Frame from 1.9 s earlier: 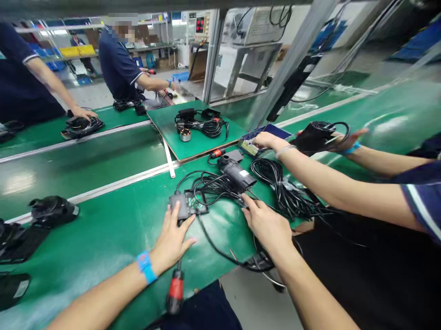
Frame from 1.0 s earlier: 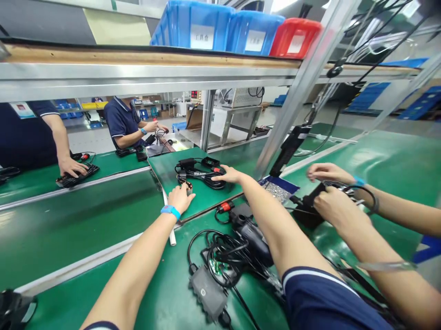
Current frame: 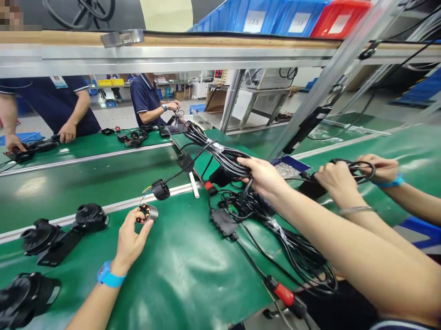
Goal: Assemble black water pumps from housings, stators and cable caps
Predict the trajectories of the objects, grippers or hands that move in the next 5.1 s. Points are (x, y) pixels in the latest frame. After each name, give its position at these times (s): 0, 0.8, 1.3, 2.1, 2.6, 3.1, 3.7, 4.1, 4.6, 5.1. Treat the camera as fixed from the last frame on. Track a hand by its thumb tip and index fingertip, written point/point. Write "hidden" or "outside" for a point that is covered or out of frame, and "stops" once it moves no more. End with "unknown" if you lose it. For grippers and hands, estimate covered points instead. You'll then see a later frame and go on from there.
copper-wound stator: (145, 214) (94, 317) outside (64, 329) outside outside outside outside outside outside
black cable bundle with cap: (224, 158) (183, 314) (183, 314) (183, 314) (183, 314) (183, 314) (183, 314) (183, 314) outside outside
black pump housing: (28, 298) (28, 298) (32, 289) (98, 303) (116, 328) (106, 326) (103, 315) (95, 302) (115, 318) (121, 324)
left hand: (150, 220)/(146, 220) (98, 327)/(106, 280) (36, 311)/(25, 281) outside/(59, 329) outside/(107, 307) outside/(81, 324) outside/(75, 324) outside outside outside
right hand: (235, 159)/(236, 165) (232, 269)/(227, 244) outside/(93, 320) outside/(75, 322) outside outside outside unknown

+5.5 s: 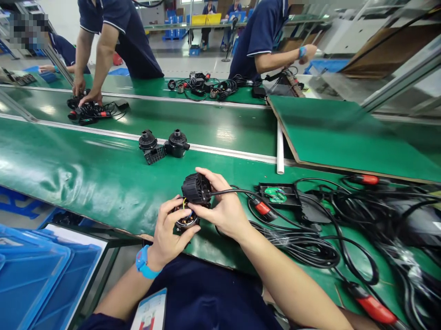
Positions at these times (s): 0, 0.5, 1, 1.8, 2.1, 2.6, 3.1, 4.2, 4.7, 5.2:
black cable bundle with cap: (293, 244) (289, 241) (290, 246) (291, 245) (298, 250) (295, 242) (292, 238) (255, 228) (336, 223) (330, 233)
black pump housing: (184, 222) (182, 219) (183, 221) (188, 219) (185, 223) (191, 215) (186, 215) (209, 185) (262, 188) (257, 187)
left hand: (195, 224)/(187, 211) (199, 230)/(193, 225) (193, 235)/(189, 225) (194, 236)/(187, 226) (160, 220)/(161, 203) (201, 225)/(202, 186) (198, 235)/(188, 201) (202, 203)/(220, 198) (254, 212)/(281, 205) (273, 169)/(268, 166)
right hand: (192, 202)/(196, 170) (187, 208)/(190, 174) (184, 213)/(182, 184) (196, 231)/(180, 193) (196, 231)/(181, 191) (191, 239)/(195, 179) (188, 234)/(198, 191) (297, 255)/(302, 237) (358, 244)/(382, 245) (408, 148)/(417, 132)

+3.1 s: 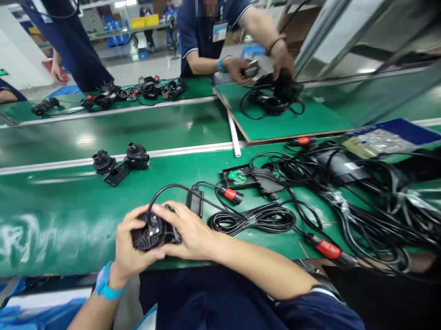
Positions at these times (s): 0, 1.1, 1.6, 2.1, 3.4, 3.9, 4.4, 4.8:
black cable bundle with cap: (252, 220) (232, 216) (289, 187) (285, 196) stops
black pump housing: (153, 237) (179, 190) (225, 178) (220, 177) stops
copper-wound stator: hidden (280, 108) (280, 108) (280, 108) (241, 115) (192, 112) (132, 137) (87, 186)
black cable bundle with cap: hidden (269, 93) (269, 93) (269, 93) (265, 90) (299, 46) (258, 12) (205, 220)
left hand: (166, 255)/(147, 223) (176, 212)/(189, 201) (223, 203)/(241, 190) (223, 160)/(221, 157) (246, 123)/(241, 116) (206, 115)/(190, 103) (150, 140)/(123, 115) (100, 185)/(77, 165)
right hand: (158, 257)/(155, 209) (265, 229)/(264, 212) (304, 201)/(318, 196) (310, 114)/(312, 100) (255, 103)/(277, 86) (311, 28)/(305, 31) outside/(267, 0) (218, 217)/(218, 212)

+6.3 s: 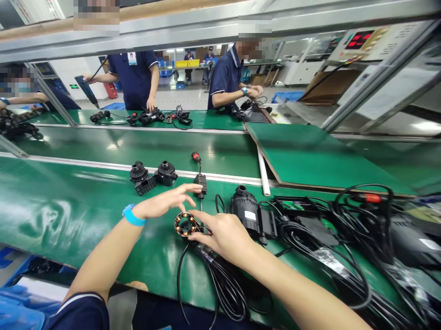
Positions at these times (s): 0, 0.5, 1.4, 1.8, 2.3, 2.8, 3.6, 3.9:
copper-wound stator: (185, 225) (217, 208) (147, 230) (146, 235) (111, 250) (150, 243) (141, 250) hidden
black cable bundle with cap: (222, 280) (222, 280) hidden hidden hidden (199, 291) (207, 287) (205, 284)
black pump housing: (165, 173) (160, 169) (148, 228) (149, 232) (122, 241) (154, 240) (146, 252) (148, 247)
left hand: (186, 198)/(201, 185) (191, 172)/(191, 165) (155, 233)/(136, 226) (150, 237)/(136, 229) (141, 238)/(93, 237) (164, 245)/(142, 228) (157, 253)/(149, 250) (155, 261)/(151, 258)
right hand: (191, 236)/(189, 213) (218, 219)/(222, 199) (148, 247)/(157, 223) (145, 246)/(159, 235) (161, 275)/(157, 217) (149, 239)/(145, 204) (145, 237)/(135, 204) (140, 249)/(137, 213)

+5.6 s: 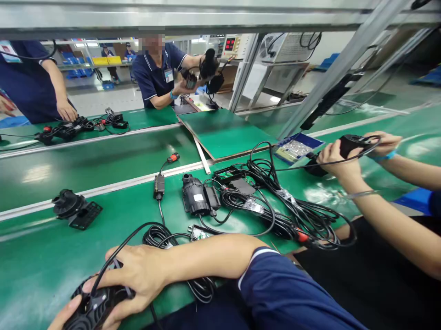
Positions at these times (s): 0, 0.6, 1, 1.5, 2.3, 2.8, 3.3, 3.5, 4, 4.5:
black cable bundle with cap: (254, 207) (255, 205) (277, 188) (287, 185) (287, 185) (287, 185) (287, 185) hidden hidden hidden
black pump housing: (196, 196) (196, 196) (199, 196) (206, 196) (247, 184) stops
black cable bundle with cap: (176, 257) (185, 262) (185, 262) (185, 262) (221, 260) (245, 255) (263, 232) (247, 221) stops
black pump housing: (96, 307) (107, 255) (111, 237) (148, 211) (202, 191) (216, 186) (216, 192) stops
copper-wound stator: (190, 81) (190, 81) (190, 81) (190, 81) (190, 81) (190, 81) (190, 81) (190, 81) (225, 131) (221, 138)
right hand: outside/(86, 290) (264, 215)/(267, 202) (283, 195)/(290, 189) (217, 209)/(212, 187) (264, 246)/(251, 239) (249, 263)/(238, 245) (266, 253)/(270, 258) (239, 160)/(237, 157) (240, 132)/(248, 123) (212, 134)/(216, 136)

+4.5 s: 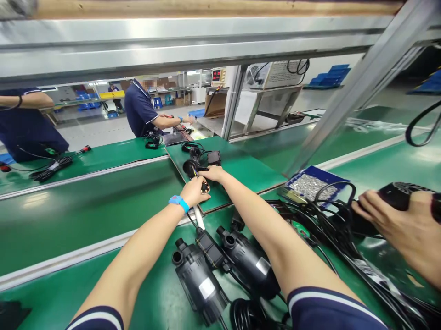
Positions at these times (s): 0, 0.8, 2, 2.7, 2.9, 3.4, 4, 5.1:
copper-wound stator: (204, 187) outside outside outside hidden outside hidden hidden
black cable bundle with cap: (196, 160) (105, 213) outside hidden hidden hidden hidden outside
left hand: (209, 196)/(207, 184) (3, 321)/outside outside outside outside outside unknown
right hand: (199, 171)/(205, 172) (121, 207)/(132, 219) outside outside unknown

